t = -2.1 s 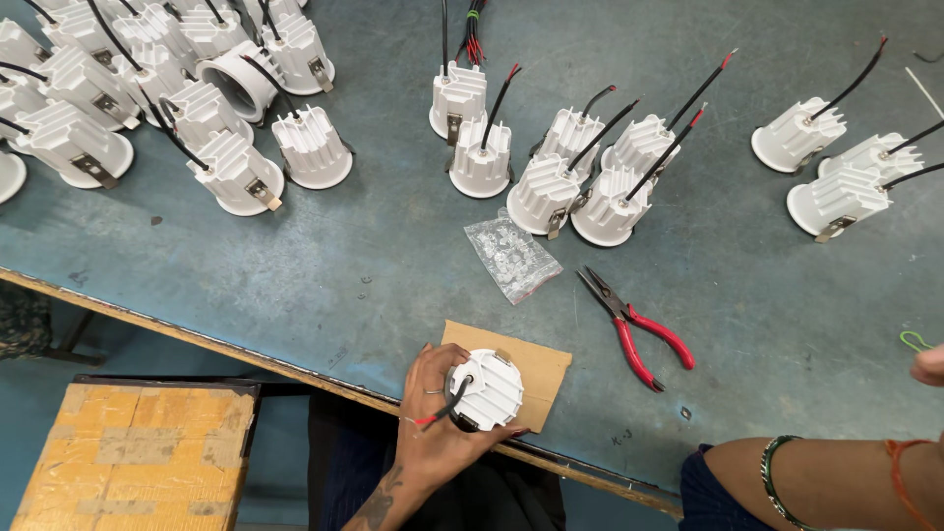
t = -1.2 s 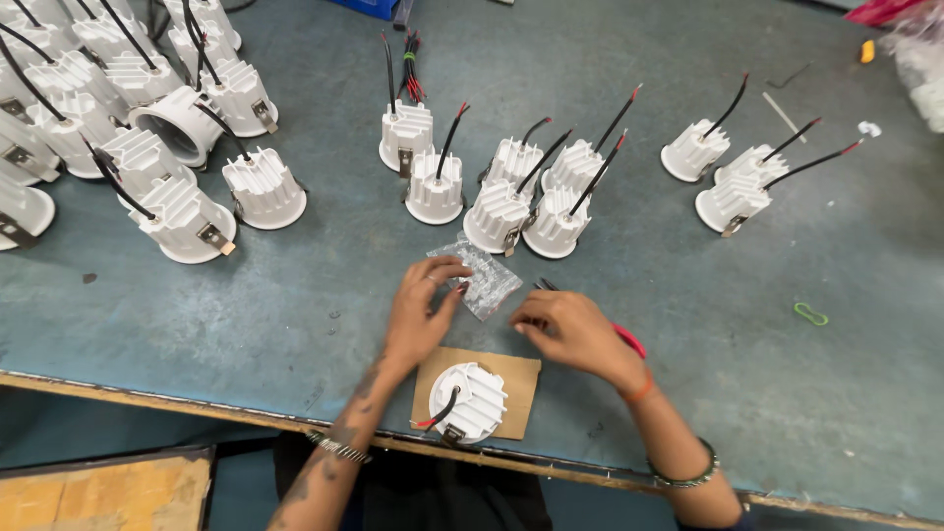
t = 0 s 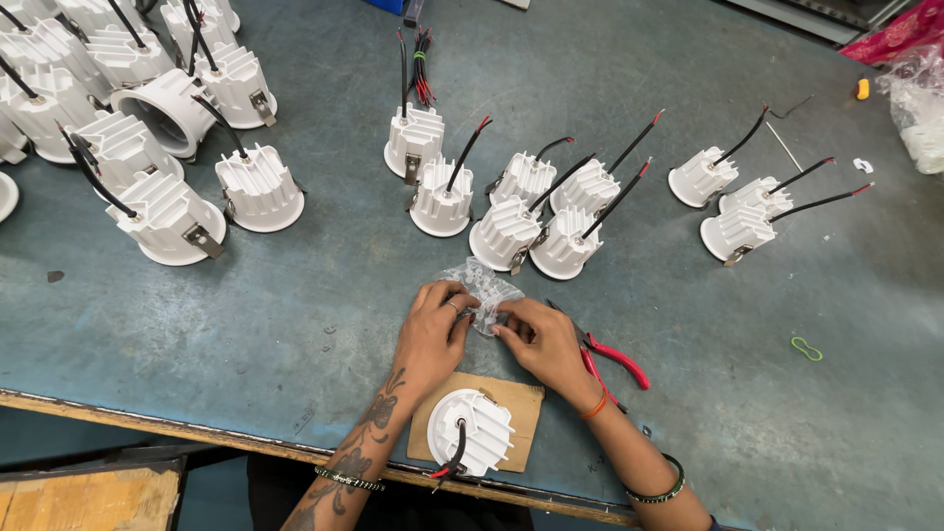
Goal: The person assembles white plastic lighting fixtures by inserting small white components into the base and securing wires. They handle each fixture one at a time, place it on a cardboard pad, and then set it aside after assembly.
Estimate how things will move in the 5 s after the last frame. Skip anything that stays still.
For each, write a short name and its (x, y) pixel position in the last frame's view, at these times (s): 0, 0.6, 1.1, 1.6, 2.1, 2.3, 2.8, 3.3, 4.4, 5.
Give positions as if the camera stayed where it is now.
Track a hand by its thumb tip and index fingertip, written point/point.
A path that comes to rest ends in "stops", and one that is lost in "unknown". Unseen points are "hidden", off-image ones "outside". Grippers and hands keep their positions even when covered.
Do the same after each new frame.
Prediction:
right hand: (494, 332)/(497, 309) (506, 323)/(503, 310) (499, 334)/(494, 315) (491, 339)/(495, 322) (499, 335)/(502, 323) (508, 331)/(516, 323) (508, 328)/(510, 318) (511, 331)/(508, 316) (515, 334)/(529, 337) (517, 333)/(515, 324)

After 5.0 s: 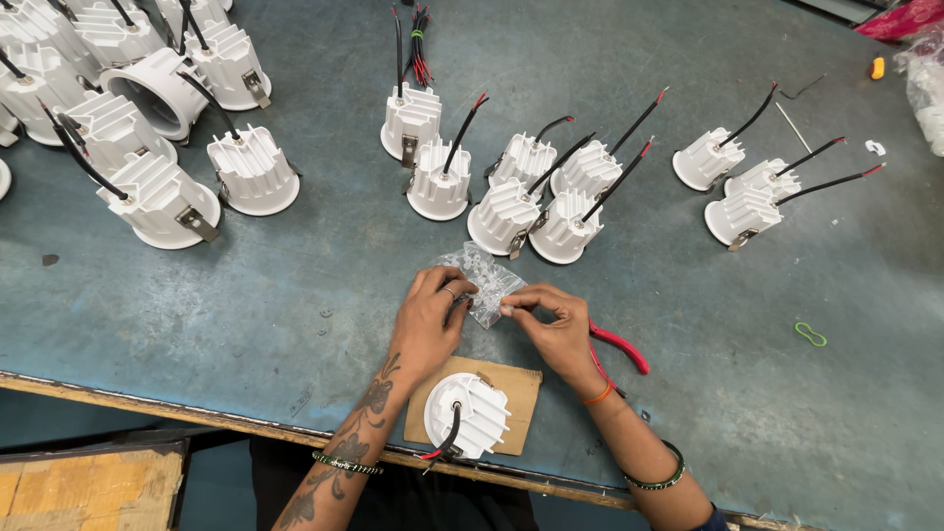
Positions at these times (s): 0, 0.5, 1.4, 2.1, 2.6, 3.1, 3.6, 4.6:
right hand: (509, 311)/(507, 302) (501, 316)/(510, 313) (499, 322)/(533, 324) (503, 316)/(499, 299) (508, 309)/(497, 290) (510, 310)/(498, 292) (514, 307)/(501, 289) (500, 315)/(490, 294)

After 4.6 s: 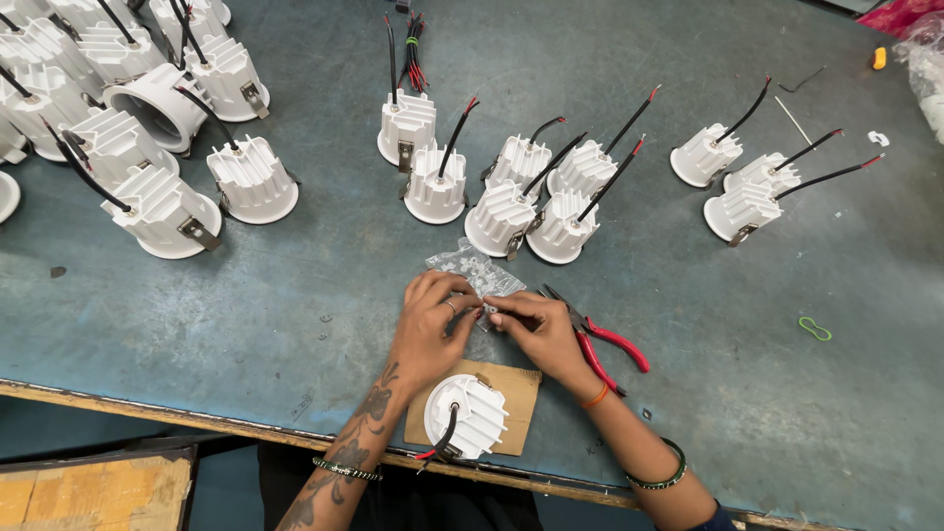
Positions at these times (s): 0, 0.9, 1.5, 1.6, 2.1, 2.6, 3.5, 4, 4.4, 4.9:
left hand: (473, 314)/(476, 304) (481, 324)/(483, 313) (480, 327)/(478, 318) (480, 326)/(479, 316) (479, 323)/(481, 311) (446, 324)/(451, 314) (452, 303)/(452, 298) (448, 316)/(449, 307) (436, 299)/(438, 297) (376, 389)/(385, 364)
right hand: (496, 318)/(487, 297) (495, 324)/(483, 283) (490, 327)/(483, 293) (491, 326)/(484, 303) (494, 320)/(487, 308) (478, 319)/(477, 314) (490, 308)/(495, 301) (489, 307)/(489, 297) (489, 306)/(489, 296) (509, 323)/(516, 315)

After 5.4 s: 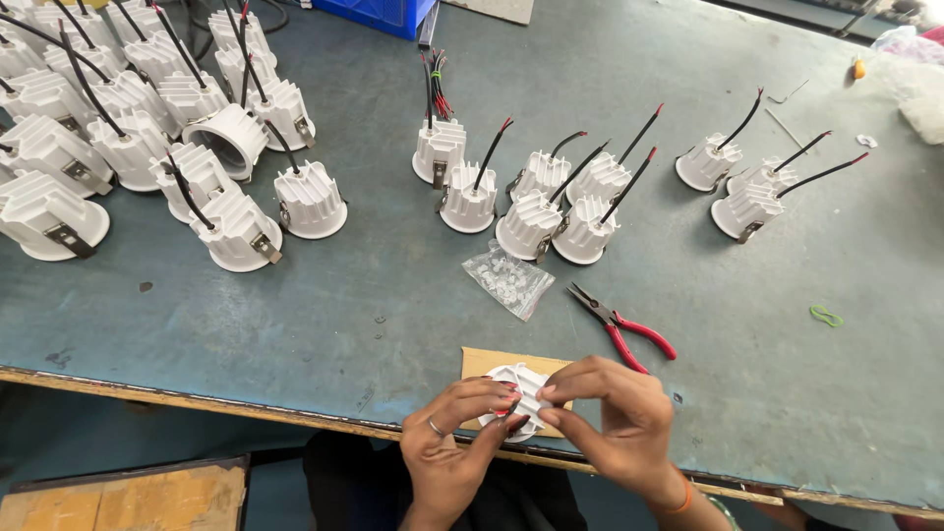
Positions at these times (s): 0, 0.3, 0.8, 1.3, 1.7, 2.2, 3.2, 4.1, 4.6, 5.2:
small white cable grommet: (543, 404) (547, 404) (585, 412) (607, 415) (603, 421) (601, 424) (592, 417) (596, 419) stops
left hand: (514, 421)/(507, 399) (522, 414)/(526, 400) (563, 416)/(566, 401) (577, 421)/(591, 405) (585, 424)/(590, 408) (585, 424)/(586, 402) (576, 419)/(582, 396) (576, 422)/(581, 400) stops
right hand: (550, 407)/(556, 390) (546, 415)/(551, 395) (584, 424)/(591, 403) (603, 423)/(610, 404) (603, 430)/(611, 408) (601, 435)/(609, 412) (584, 430)/(599, 399) (581, 437)/(609, 398) (602, 425)/(619, 410) (601, 422)/(611, 404)

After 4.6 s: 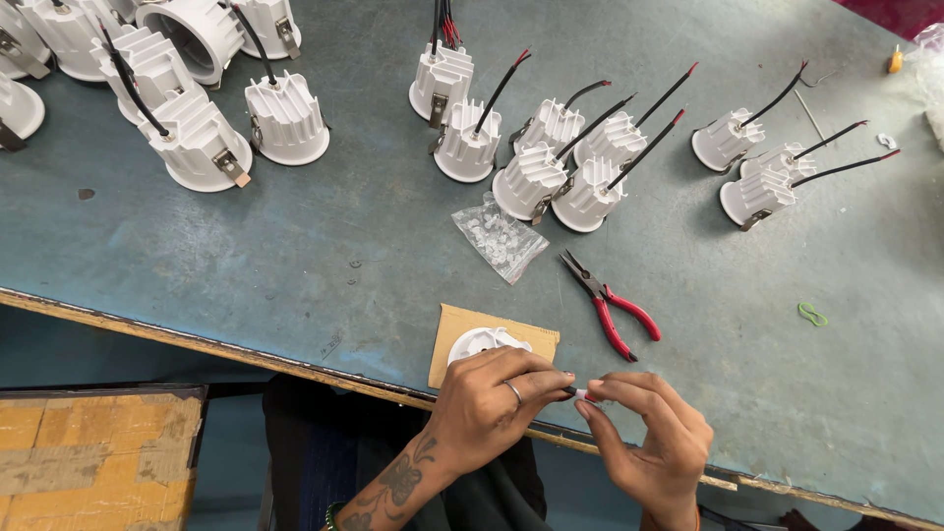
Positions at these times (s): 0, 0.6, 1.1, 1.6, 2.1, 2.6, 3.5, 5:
left hand: (564, 397)/(567, 376) (559, 394)/(568, 379) (558, 395)/(567, 378) (560, 397)/(569, 375) (555, 392)/(563, 371) (555, 389)/(565, 372) (548, 384)/(563, 365) (542, 379)/(554, 367)
right hand: (581, 400)/(601, 387) (580, 396)/(593, 380) (569, 392)/(590, 385) (565, 401)/(592, 381) (579, 390)/(589, 376) (571, 379)/(584, 383) (579, 381)/(587, 370) (548, 388)/(577, 364)

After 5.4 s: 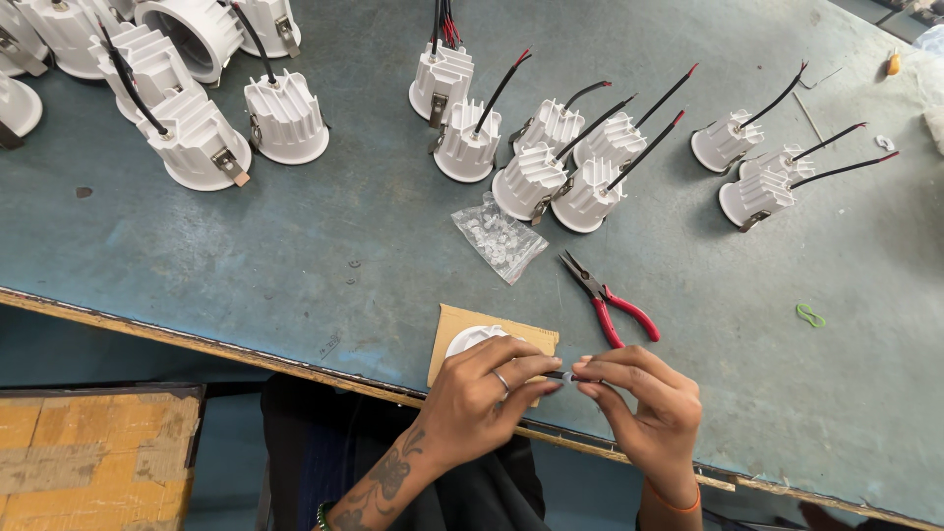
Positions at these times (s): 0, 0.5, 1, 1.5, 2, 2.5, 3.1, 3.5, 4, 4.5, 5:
white finned light fixture with cable: (484, 366) (484, 366) (486, 364) (483, 366) (480, 367) (481, 367) (421, 356) (492, 367) (485, 366) stops
small white cable grommet: (566, 376) (565, 376) (498, 372) (447, 378) (441, 392) (432, 393) (416, 374) (466, 365) (458, 376) (450, 387) (448, 392)
left hand: (555, 387)/(556, 359) (578, 401)/(568, 361) (502, 374)/(497, 361) (463, 365)/(419, 386) (446, 372)/(440, 404) (409, 367)/(402, 410) (391, 344)/(418, 372) (462, 341)/(456, 383) (454, 360)/(433, 389) (443, 368)/(447, 402) (433, 370)/(432, 413)
right hand: (580, 382)/(584, 363) (583, 380)/(593, 361) (493, 383)/(518, 356) (446, 391)/(458, 373) (440, 408)/(443, 382) (459, 389)/(460, 367) (424, 403)/(439, 309) (478, 405)/(500, 317) (456, 387)/(465, 360) (448, 395)/(454, 372) (449, 399)/(455, 375)

